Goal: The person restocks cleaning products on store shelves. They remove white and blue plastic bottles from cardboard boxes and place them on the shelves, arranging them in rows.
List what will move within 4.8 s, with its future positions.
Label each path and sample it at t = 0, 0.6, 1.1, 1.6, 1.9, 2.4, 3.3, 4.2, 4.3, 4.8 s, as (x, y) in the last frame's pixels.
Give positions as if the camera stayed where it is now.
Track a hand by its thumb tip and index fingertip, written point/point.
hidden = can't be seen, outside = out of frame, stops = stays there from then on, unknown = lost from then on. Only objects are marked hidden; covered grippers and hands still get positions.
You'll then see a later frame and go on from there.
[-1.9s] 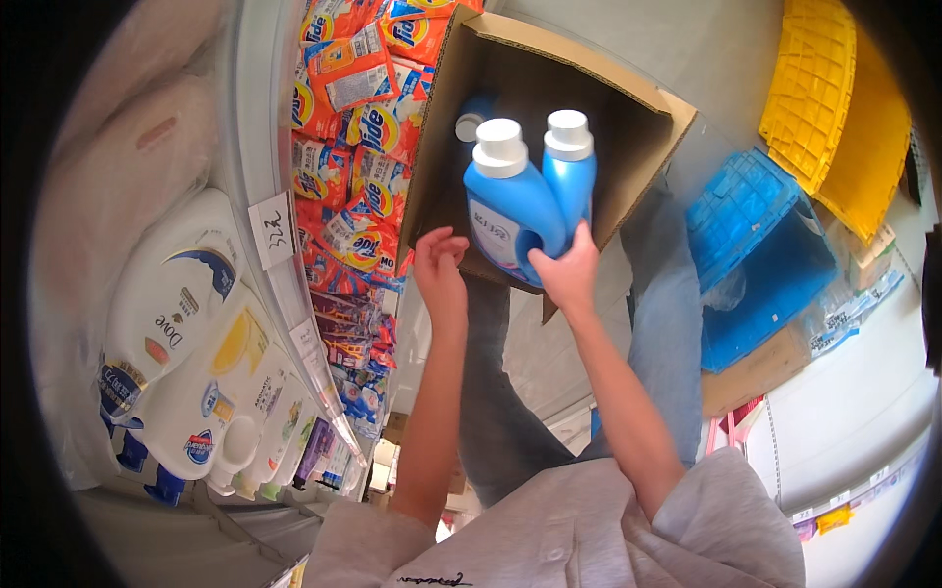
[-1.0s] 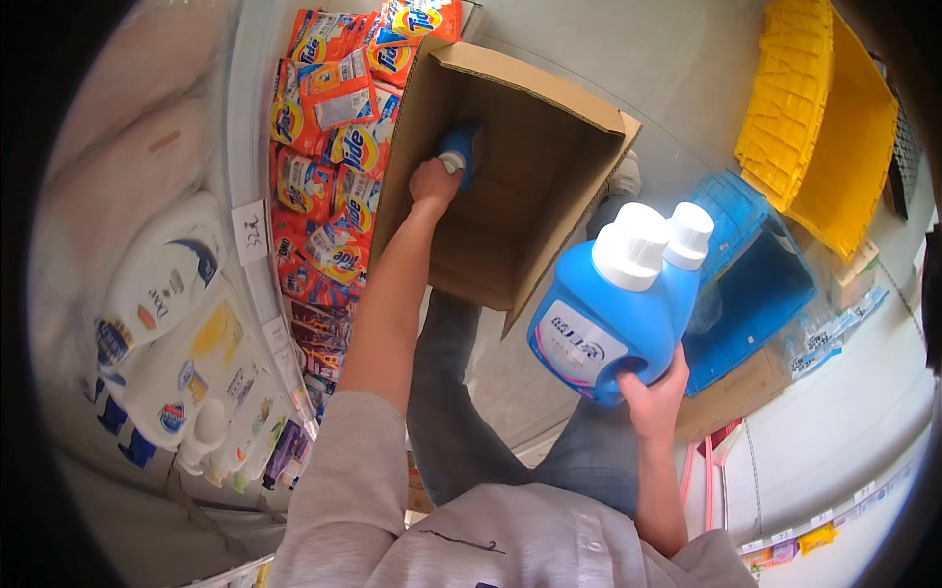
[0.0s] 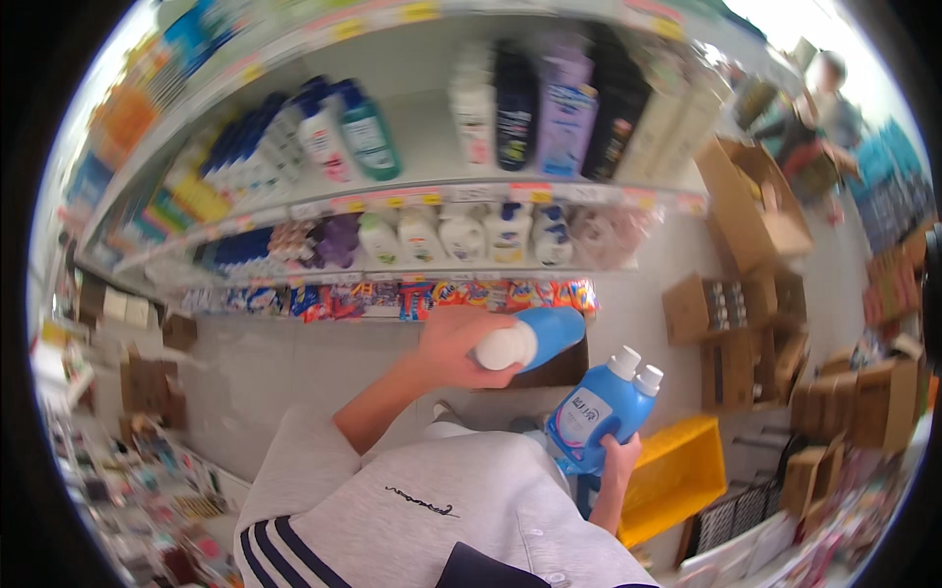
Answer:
blue detergent bottle with white cap: (589, 416) (412, 299) (319, 342) (265, 401) (224, 385) (158, 349) (163, 343) (167, 329) (164, 323) (138, 309)
blue detergent bottle with white cap: (639, 407) (478, 372) (339, 328) (250, 358) (212, 350) (184, 340) (154, 328) (161, 306) (158, 303) (134, 298)
blue detergent bottle with white cap: (540, 337) (286, 435) (251, 465) (210, 515) (205, 502) (145, 431) (129, 412) (82, 333) (69, 322) (56, 246)
left hand: (512, 362)/(511, 328) (292, 361)/(288, 338) (229, 438)/(234, 428) (214, 502)/(214, 500) (209, 477)/(208, 479) (155, 426)/(155, 428) (139, 398)/(139, 395) (84, 320)/(83, 320) (68, 311)/(67, 310) unknown
right hand: (604, 434)/(612, 424) (434, 343)/(431, 333) (367, 367)/(366, 361) (276, 397)/(275, 387) (232, 378)/(231, 371) (160, 346)/(162, 336) (164, 346)/(164, 335) (162, 307)/(166, 293) (159, 305)/(163, 291) (136, 313)/(141, 297)

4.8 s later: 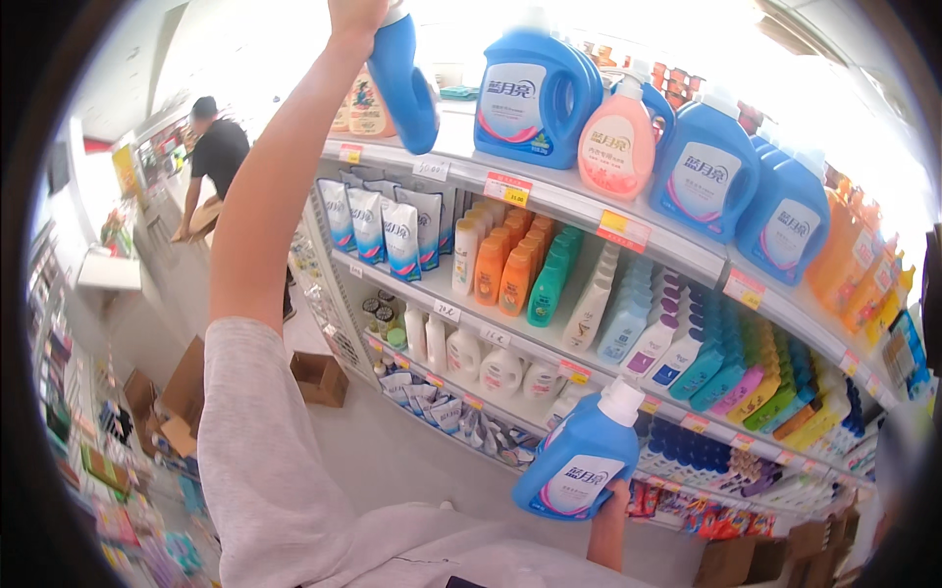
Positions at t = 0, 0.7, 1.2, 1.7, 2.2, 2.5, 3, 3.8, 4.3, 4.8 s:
blue detergent bottle with white cap: (580, 463) (567, 474) (582, 475) (592, 484) (608, 488) (636, 497) (620, 379) (543, 341) outside (652, 51)
blue detergent bottle with white cap: (559, 429) (602, 440) (634, 447) (579, 425) (562, 449) (553, 461) (534, 436) (511, 429) (470, 407) (435, 385)
blue detergent bottle with white cap: (402, 81) (452, 100) stops
left hand: outside (470, 32)/(463, 36) (484, 244)/(480, 206) (579, 451)/(586, 430) (582, 470)/(582, 460) (534, 455)/(545, 451) (487, 429)/(537, 404) (488, 440)/(513, 382) (438, 417)/(443, 373) (408, 389)/(415, 369)
right hand: (609, 483)/(611, 453) (580, 506)/(597, 481) (593, 498)/(600, 473) (625, 495)/(618, 461) (644, 486)/(650, 469) (670, 497)/(669, 483) (646, 403)/(654, 390) (537, 358)/(614, 308) outside (632, 16)/outside

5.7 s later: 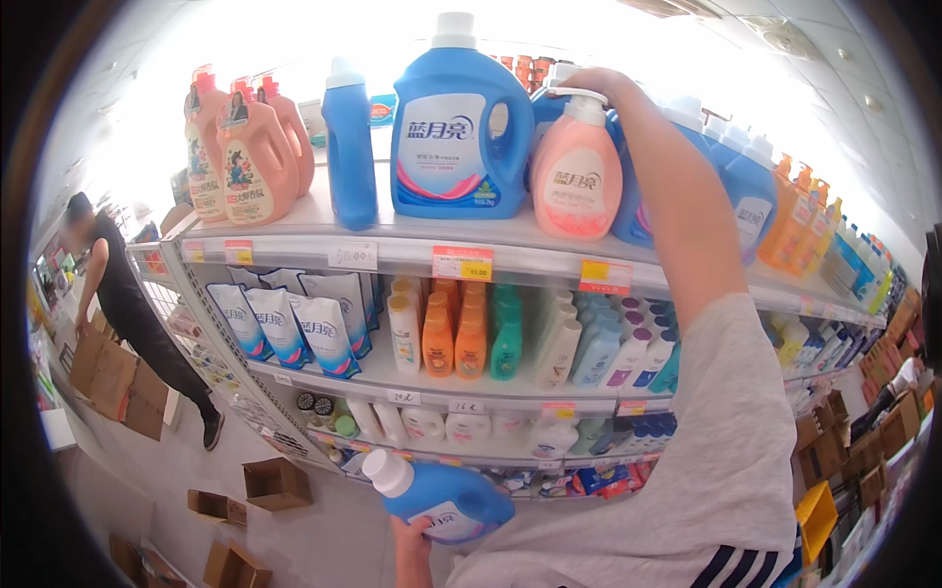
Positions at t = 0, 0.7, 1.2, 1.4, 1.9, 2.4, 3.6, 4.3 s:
blue detergent bottle with white cap: (446, 500) (445, 485) (645, 292) (673, 137) (679, 41) (593, 32) (625, 129) (619, 130)
left hand: (429, 519)/(407, 487) (433, 504)/(404, 459) (592, 276)/(547, 199) (664, 84)/(607, 40) (595, 44)/(574, 42) (593, 109)/(582, 102) (610, 113)/(596, 96) (602, 113)/(591, 94)
right hand: (547, 94)/(558, 90) (571, 41)/(580, 21) (617, 152)/(589, 62) outside outside outside (560, 87)/(572, 87) (556, 87)/(567, 87)

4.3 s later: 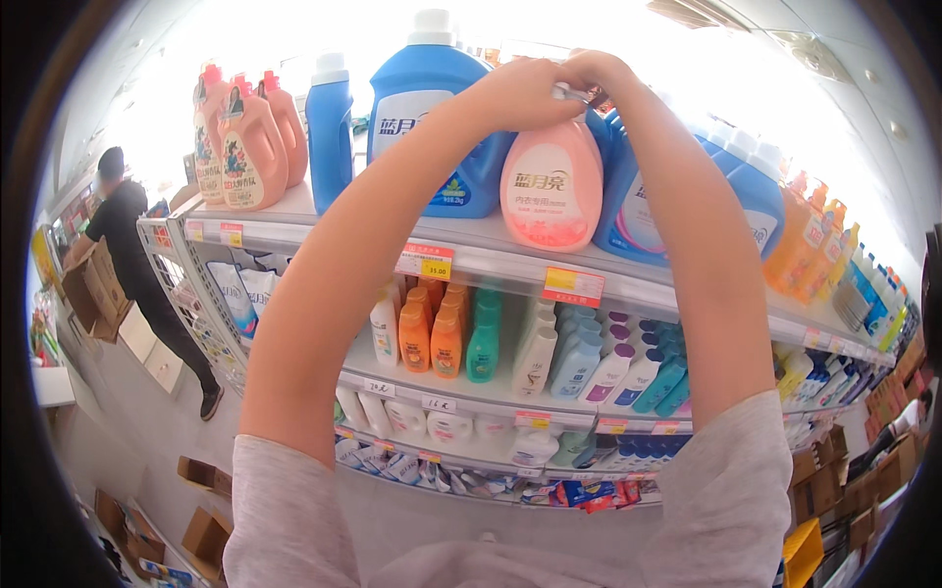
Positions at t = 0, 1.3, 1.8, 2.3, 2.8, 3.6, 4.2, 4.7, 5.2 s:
blue detergent bottle with white cap: (601, 129) (556, 101) stops
blue detergent bottle with white cap: (330, 135) (330, 135) (330, 135) (330, 135) (330, 135) (330, 135) (330, 135) (319, 139) (406, 194)
pink pump bottle: (552, 182) (534, 169) (516, 172) (559, 170) (577, 181) (510, 171) stops
left hand: (580, 110)/(573, 91) (520, 214)/(500, 159) (507, 222)/(473, 148) (554, 223)/(515, 142) (577, 224)/(536, 140) (508, 214)/(471, 141) (436, 182)/(377, 138) (327, 146)/(300, 122) (433, 250)/(350, 199)
right hand: (545, 85)/(560, 86) (543, 192)/(577, 147) (531, 200)/(562, 159) (577, 192)/(603, 163) (599, 194)/(615, 163) (529, 192)/(560, 155) (539, 205)/(570, 166) (570, 279)/(593, 243) (469, 346)/(565, 262)

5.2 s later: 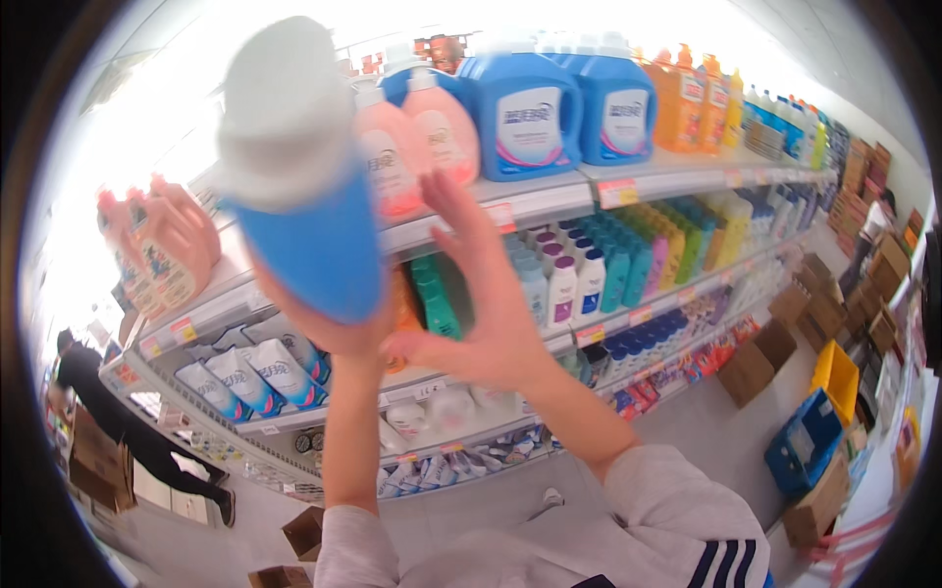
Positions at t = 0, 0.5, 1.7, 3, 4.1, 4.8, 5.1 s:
blue detergent bottle with white cap: (306, 206) (672, 252) (666, 89) (622, 107) hidden hidden hidden
left hand: (348, 244)/(265, 232) (648, 295)/(641, 199) (658, 173)/(653, 144) (666, 390)/(665, 390) (692, 436)/(689, 438) (779, 337)/(776, 341) (778, 354)/(778, 357)
right hand: (408, 300)/(450, 196) (701, 292)/(701, 250) (697, 87)/(706, 90) (697, 439)/(694, 435) (813, 429)/(811, 429) (820, 413)/(817, 415) (825, 446)/(824, 446)

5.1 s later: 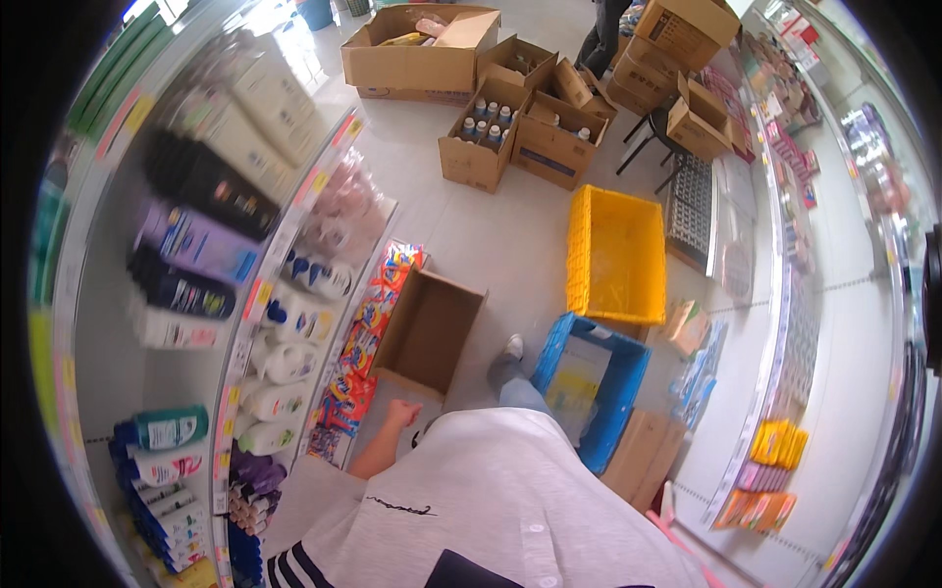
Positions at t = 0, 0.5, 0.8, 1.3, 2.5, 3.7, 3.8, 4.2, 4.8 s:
large blue detergent bottle with white cap: hidden hidden hidden hidden (569, 174) (560, 93) (566, 85) (538, 107) (507, 120)
left hand: (418, 402)/(417, 410) (464, 290)/(464, 301) (464, 237)/(465, 239) (462, 172)/(462, 176) (526, 167)/(527, 170) (557, 106)/(553, 88) (561, 97)/(560, 81) (530, 102)/(526, 114) (505, 111)/(500, 129)
right hand: (577, 482)/(574, 484) (646, 236)/(642, 234) (617, 255)/(615, 257) (590, 152)/(587, 156) (563, 172)/(566, 171) (575, 90)/(570, 91) (574, 79)/(566, 81) (561, 121)/(563, 128) (542, 161)/(547, 156)

